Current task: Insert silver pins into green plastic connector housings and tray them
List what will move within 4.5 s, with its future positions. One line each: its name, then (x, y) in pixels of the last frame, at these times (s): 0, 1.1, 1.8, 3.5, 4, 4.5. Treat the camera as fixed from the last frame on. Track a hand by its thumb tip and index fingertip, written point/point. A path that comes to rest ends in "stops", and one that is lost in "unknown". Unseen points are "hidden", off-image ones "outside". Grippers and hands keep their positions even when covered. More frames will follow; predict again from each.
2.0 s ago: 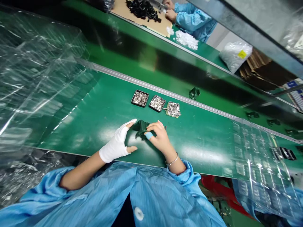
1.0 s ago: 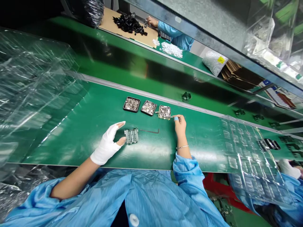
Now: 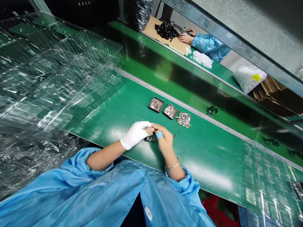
green plastic connector housing: (151, 136) (151, 135) (151, 136) (149, 77) (165, 71) (146, 67)
left hand: (155, 129)/(151, 133) (149, 131)/(153, 128) (152, 129)/(152, 124) (150, 79)/(148, 74) (163, 81)/(159, 69) (148, 67)/(144, 64)
right hand: (156, 131)/(151, 129) (157, 134)/(153, 132) (156, 129)/(156, 128) (155, 137)/(157, 126) (155, 140)/(156, 128) (154, 139)/(154, 128)

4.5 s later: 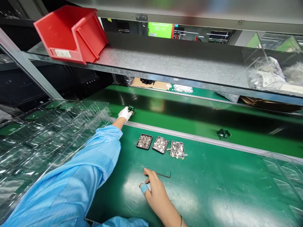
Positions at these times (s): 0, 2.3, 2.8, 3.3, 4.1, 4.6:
green plastic connector housing: (131, 110) (133, 116) stops
green plastic connector housing: hidden (84, 109) (138, 185) (135, 177) stops
left hand: (132, 110)/(129, 108) (70, 114)/(73, 115) unknown
right hand: (144, 186)/(142, 171) (144, 181)/(141, 178) (138, 191)/(140, 172) (150, 174)/(152, 162) (151, 172)/(151, 165) (133, 189)/(132, 182)

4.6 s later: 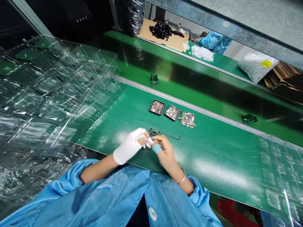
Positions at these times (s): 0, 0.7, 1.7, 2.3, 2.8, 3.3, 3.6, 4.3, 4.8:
green plastic connector housing: (154, 133) (154, 133) (154, 137) (154, 139) (154, 140) (154, 137) (156, 137) (153, 137) (153, 140)
left hand: (150, 138)/(147, 138) (151, 147)/(147, 146) (155, 142)/(156, 132) (157, 145)/(157, 133) (156, 144)/(158, 134) (155, 137)/(158, 133) (157, 140)/(158, 131) (150, 131)/(150, 125) (158, 134)/(157, 136)
right hand: (154, 144)/(152, 139) (149, 147)/(150, 146) (161, 137)/(159, 138) (161, 138)/(159, 139) (161, 137)/(159, 138) (160, 138)/(159, 138) (161, 136)/(160, 134) (177, 115)/(174, 115) (158, 135)/(158, 136)

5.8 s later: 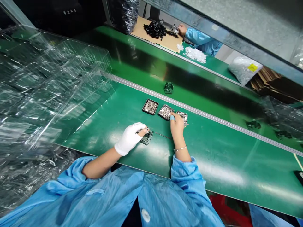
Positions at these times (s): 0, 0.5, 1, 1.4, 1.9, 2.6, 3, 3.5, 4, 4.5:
green plastic connector housing: (146, 137) (147, 141) (151, 140) (147, 136) (148, 137) (146, 139) (145, 145) (145, 145) (146, 136) (146, 136)
black L-shaped hex key: (162, 135) (162, 135) (162, 135) (162, 135) (162, 135) (162, 135) (162, 135) (162, 135) (159, 133) (156, 133)
left hand: (147, 129)/(147, 133) (150, 132)/(149, 136) (153, 138)/(150, 141) (148, 142)/(148, 126) (148, 140)/(152, 130) (148, 140)/(149, 132) (146, 136)/(145, 138) (146, 136)/(146, 136) (142, 142)/(145, 129) (142, 141)/(144, 129)
right hand: (172, 116)/(169, 115) (153, 134)/(150, 134) (151, 140)/(152, 140) (157, 135)/(156, 136) (155, 137)/(152, 137) (155, 139)/(151, 138) (153, 141)/(148, 140) (154, 140)/(149, 139) (162, 134)/(158, 132) (158, 138)/(153, 137)

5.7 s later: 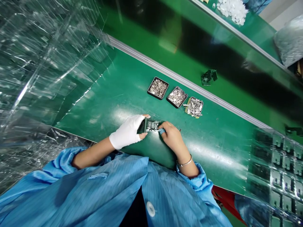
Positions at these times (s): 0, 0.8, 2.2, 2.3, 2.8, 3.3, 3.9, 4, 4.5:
green plastic connector housing: (150, 126) (150, 126) (156, 131) (155, 131) (154, 131) (156, 131) (160, 124) (160, 122) (142, 26)
black L-shaped hex key: (161, 128) (170, 125) (178, 120) stops
left hand: (146, 132)/(149, 117) (152, 135)/(154, 120) (154, 126)/(158, 123) (154, 127)/(158, 125) (155, 126)/(158, 125) (157, 126)/(158, 120) (150, 126)/(150, 117) (159, 133)/(161, 120) (145, 29)/(137, 22)
right hand: (165, 132)/(159, 130) (179, 126)/(175, 123) (164, 128)/(162, 128) (162, 130)/(159, 129) (160, 129)/(158, 129) (160, 127)/(159, 123) (157, 132)/(160, 118) (167, 124)/(168, 114) (163, 128)/(167, 115)

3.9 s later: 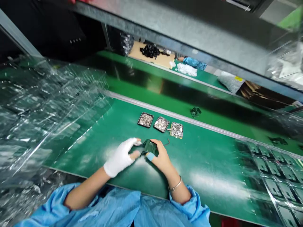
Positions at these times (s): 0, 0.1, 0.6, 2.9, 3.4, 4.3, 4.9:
green plastic connector housing: (150, 149) (149, 147) (132, 85) (142, 92) stops
green plastic connector housing: hidden hidden hidden outside (132, 160) (140, 153) (141, 154)
left hand: (140, 149)/(140, 142) (148, 155)/(149, 143) (134, 87)/(129, 84) outside (129, 152)/(134, 148) (139, 159)/(133, 150) (142, 120)/(141, 121)
right hand: (146, 154)/(148, 141) (154, 145)/(154, 137) (152, 150)/(154, 138) (149, 151)/(148, 146) (133, 170)/(131, 151) (148, 152)/(149, 140) (153, 148)/(152, 139)

